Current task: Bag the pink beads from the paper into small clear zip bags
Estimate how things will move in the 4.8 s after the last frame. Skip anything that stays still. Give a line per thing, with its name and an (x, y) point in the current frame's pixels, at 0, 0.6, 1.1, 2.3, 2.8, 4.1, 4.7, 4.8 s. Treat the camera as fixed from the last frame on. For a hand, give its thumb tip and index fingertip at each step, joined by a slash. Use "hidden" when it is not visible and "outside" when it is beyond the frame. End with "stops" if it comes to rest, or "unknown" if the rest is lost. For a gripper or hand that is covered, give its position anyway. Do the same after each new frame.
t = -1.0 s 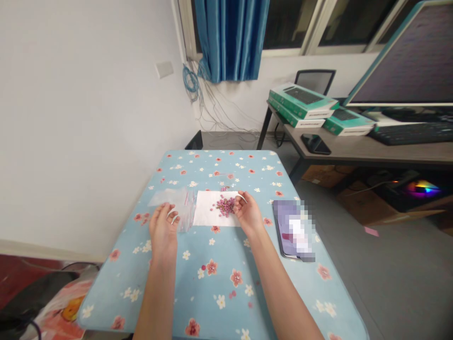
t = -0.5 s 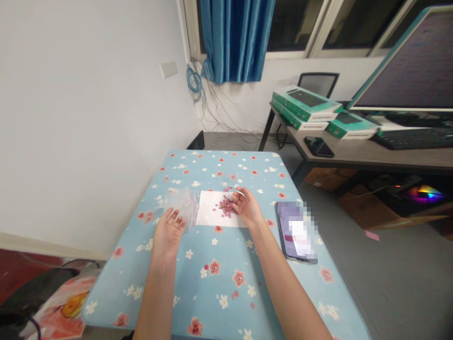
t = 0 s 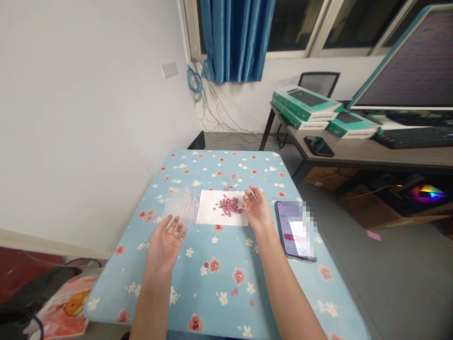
small clear zip bag: (227, 181) (227, 181) (230, 180) (227, 200) (225, 200) (231, 201) stops
handful of pink beads: (227, 188) hidden hidden (227, 205) hidden hidden hidden hidden
left hand: (171, 221)/(171, 217) (231, 187)/(231, 184) (239, 190)/(238, 187) (216, 196)/(208, 194) (227, 201)/(227, 200) (227, 204)/(230, 205) stops
right hand: (254, 188)/(252, 187) (264, 194)/(263, 193) (262, 193)/(262, 193) (238, 200)/(236, 203) (231, 203)/(228, 206) (233, 203)/(231, 206) stops

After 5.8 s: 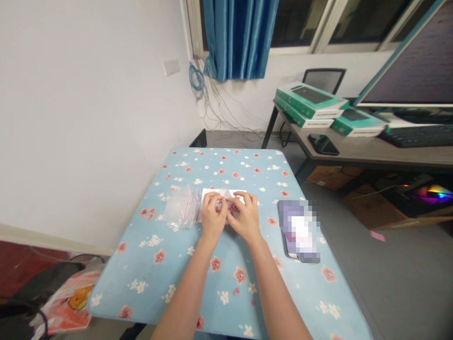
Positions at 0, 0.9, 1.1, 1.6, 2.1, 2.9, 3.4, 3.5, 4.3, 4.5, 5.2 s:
small clear zip bag: (228, 199) (230, 200) (230, 199) (236, 199) (237, 198) (227, 196) (219, 191) stops
handful of pink beads: hidden (231, 203) (231, 202) (239, 201) (241, 202) (238, 202) (251, 204) (253, 203) (245, 190) stops
left hand: (223, 201)/(225, 200) (223, 197)/(213, 187) (223, 196)/(214, 188) (224, 200)/(223, 188) (232, 203)/(228, 198) (229, 198)/(227, 199) (217, 194)/(215, 195) stops
right hand: (228, 209)/(225, 201) (239, 196)/(239, 206) (240, 195)/(237, 205) (245, 193)/(240, 198) (245, 193)/(241, 198) (242, 193)/(238, 201) (253, 191)/(249, 197) (257, 191)/(252, 196) (250, 176)/(245, 190) stops

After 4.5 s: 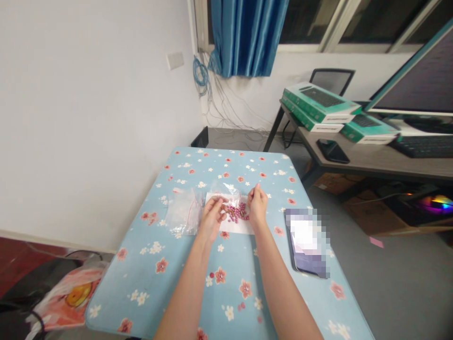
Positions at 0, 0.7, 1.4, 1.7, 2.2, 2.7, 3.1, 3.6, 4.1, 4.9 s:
small clear zip bag: (224, 194) (225, 193) (225, 194) (225, 194) (225, 194) (225, 195) (218, 201) (186, 208) stops
handful of pink beads: (253, 197) (252, 196) (253, 197) (244, 213) stops
left hand: (224, 200)/(221, 201) (225, 200)/(222, 200) (225, 201)/(222, 201) (225, 201)/(222, 201) (225, 201)/(222, 201) (225, 201)/(222, 201) (216, 206)/(213, 205) (177, 215)/(175, 212) (187, 220)/(187, 218) (248, 251)/(245, 249)
right hand: (260, 184)/(253, 197) (258, 184)/(250, 195) (259, 185)/(248, 190) (260, 185)/(248, 188) (275, 184)/(262, 185) (279, 197)/(272, 200) (277, 198)/(272, 200) stops

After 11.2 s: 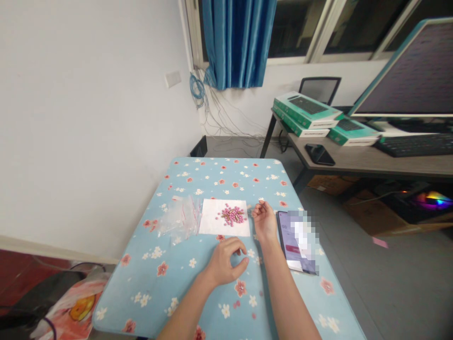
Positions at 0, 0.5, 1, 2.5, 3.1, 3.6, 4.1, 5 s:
left hand: (245, 259)/(246, 258) (245, 259)/(246, 257) (245, 259)/(246, 258) (245, 259)/(246, 258) (245, 259)/(246, 258) (245, 259)/(246, 258) (233, 252)/(233, 253) (191, 220)/(186, 197)

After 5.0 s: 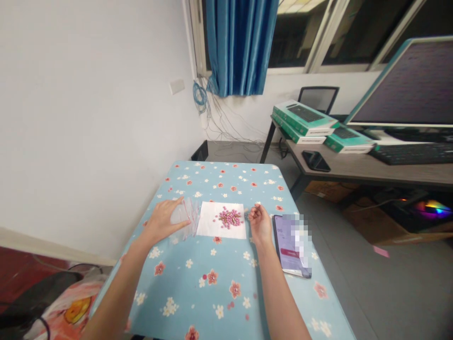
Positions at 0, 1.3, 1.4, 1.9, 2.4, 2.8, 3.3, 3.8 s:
small clear zip bag: (181, 215) (223, 229) (223, 228) (222, 227) (219, 226) (219, 226) (222, 228) (223, 228)
left hand: (188, 221)/(185, 198) (231, 239)/(228, 220) (231, 240)/(228, 220) (230, 238)/(226, 219) (228, 234)/(223, 216) (226, 232)/(221, 214) (230, 236)/(226, 217) (231, 236)/(227, 218)
right hand: (259, 204)/(256, 206) (237, 222)/(237, 222) (233, 225)/(232, 224) (242, 223)/(240, 221) (241, 225)/(241, 225) (242, 224)/(240, 225) (236, 223)/(235, 224) (232, 225)/(230, 224)

